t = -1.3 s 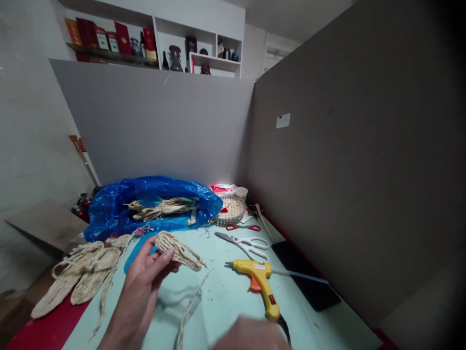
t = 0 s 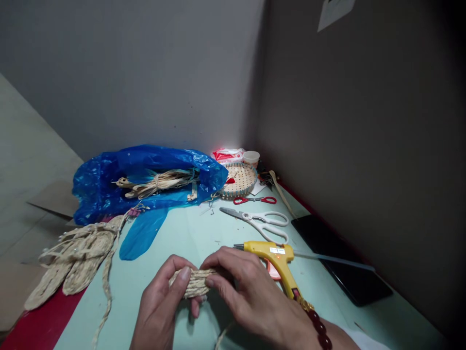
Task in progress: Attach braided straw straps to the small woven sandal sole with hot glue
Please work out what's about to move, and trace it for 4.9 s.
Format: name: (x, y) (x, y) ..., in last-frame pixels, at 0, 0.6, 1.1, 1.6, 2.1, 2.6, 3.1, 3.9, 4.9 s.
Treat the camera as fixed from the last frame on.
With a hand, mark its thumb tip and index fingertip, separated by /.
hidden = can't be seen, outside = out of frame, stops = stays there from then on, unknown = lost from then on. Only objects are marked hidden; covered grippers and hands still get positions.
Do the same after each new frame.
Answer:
small woven straw sandal sole: (198, 282) (205, 260) (202, 259) (199, 266) (198, 287) (199, 279) (198, 283) (193, 300) (176, 274)
long braided straw cord: (106, 282) (106, 282) (106, 282) (106, 282) (106, 282) (106, 282) (106, 282) (241, 308) (185, 123)
left hand: (193, 262)/(194, 281) (163, 248)/(157, 246) (166, 250)/(162, 276) unknown
right hand: (208, 276)/(199, 279) (213, 258)/(209, 262) (213, 259)/(208, 258) (208, 268)/(204, 265) (202, 282)/(195, 276) (206, 276)/(202, 277) (202, 282)/(201, 282) (241, 251)/(240, 257) (186, 103)/(177, 104)

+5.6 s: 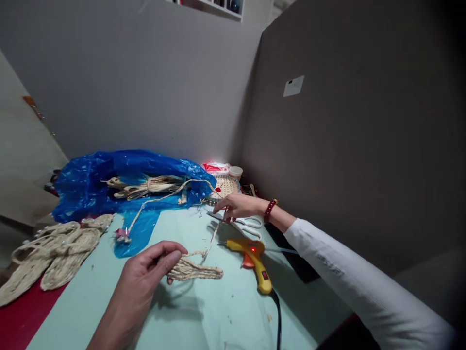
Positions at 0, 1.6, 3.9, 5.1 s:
small woven straw sandal sole: (191, 270) (190, 259) (183, 272) (184, 276)
yellow hot glue gun: (253, 255) (252, 250) (243, 242) (233, 236)
left hand: (183, 249)/(181, 254) (181, 250)/(184, 246) (178, 253)/(172, 251) (183, 255)/(176, 253)
right hand: (216, 221)/(211, 216) (253, 250)/(267, 263) (254, 268)/(241, 249) (243, 256)/(236, 251)

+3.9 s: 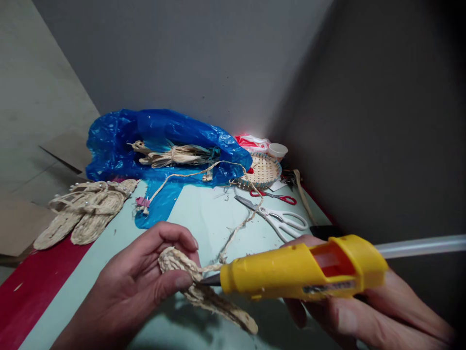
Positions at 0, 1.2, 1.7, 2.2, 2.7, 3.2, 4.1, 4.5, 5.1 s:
small woven straw sandal sole: (204, 292) (206, 297) (206, 296) (204, 295) (202, 292) (200, 289) (193, 282) stops
yellow hot glue gun: (306, 270) (297, 265) (300, 266) (302, 267) (301, 268) (296, 268) (289, 268) (290, 272) (289, 273)
left hand: (199, 262)/(191, 250) (206, 264)/(197, 254) (207, 263)/(195, 252) (204, 263)/(193, 250) (200, 259)/(190, 249) (194, 267)/(190, 250) (192, 256)/(178, 240) (190, 255)/(177, 239) (195, 255)/(177, 239)
right hand: (320, 318)/(289, 268) (310, 303)/(297, 289) (305, 298)/(279, 259) (304, 301)/(279, 258) (309, 310)/(286, 268) unknown

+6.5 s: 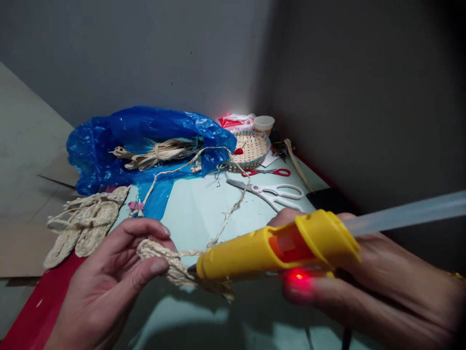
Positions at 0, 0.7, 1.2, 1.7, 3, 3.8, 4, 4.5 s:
small woven straw sandal sole: (178, 269) (179, 271) (176, 266) (174, 266) (170, 262) (167, 259) stops
left hand: (171, 246)/(158, 235) (173, 249)/(159, 236) (169, 245)/(156, 231) (168, 244)/(155, 229) (162, 241)/(149, 224) (157, 241)/(145, 224) stops
right hand: (297, 301)/(261, 280) (290, 298)/(259, 279) (292, 297)/(263, 279) (295, 296)/(264, 282) (297, 301)/(241, 288) (278, 285)/(282, 298) (276, 284)/(281, 296) (269, 282)/(274, 304)

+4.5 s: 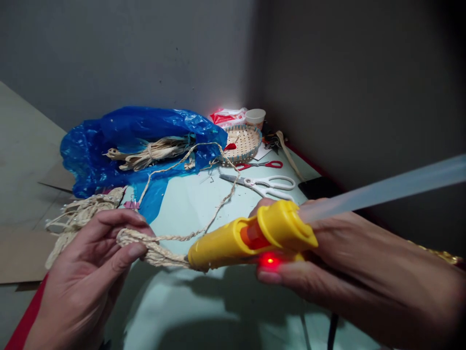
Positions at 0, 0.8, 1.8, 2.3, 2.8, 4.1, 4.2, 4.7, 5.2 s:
small woven straw sandal sole: (158, 254) (164, 255) (156, 251) (154, 251) hidden (160, 251) (159, 248) (162, 244) (181, 266)
yellow hot glue gun: (253, 238) (249, 239) (256, 239) (258, 239) (261, 241) (261, 243) (261, 234) (276, 213) (269, 226)
right hand: (246, 264)/(254, 285) (244, 258)/(278, 287) (247, 271)/(268, 287) (248, 268)/(272, 290) (252, 269)/(281, 294) (268, 271)/(278, 281) (276, 256)/(277, 266) (276, 209)/(280, 248) (257, 216)/(252, 213)

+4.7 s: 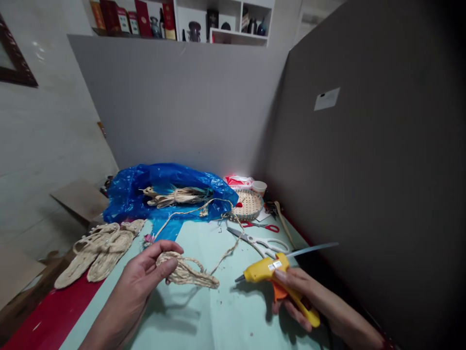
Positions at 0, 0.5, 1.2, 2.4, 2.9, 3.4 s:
small woven straw sandal sole: (186, 273) (200, 293) (210, 304) (209, 306) (204, 302) (200, 295)
long braided straw cord: (227, 201) (227, 201) (236, 209) (237, 216) stops
left hand: (179, 251)/(179, 253) (196, 265)/(197, 266) (205, 275)/(202, 278) (205, 278)/(197, 287) (197, 278)/(191, 284) (195, 273)/(190, 274)
right hand: (271, 266)/(274, 310) (257, 266)/(253, 264) (232, 294)/(224, 297) (235, 301)/(226, 312) (234, 310)/(234, 327) (231, 323)/(220, 312)

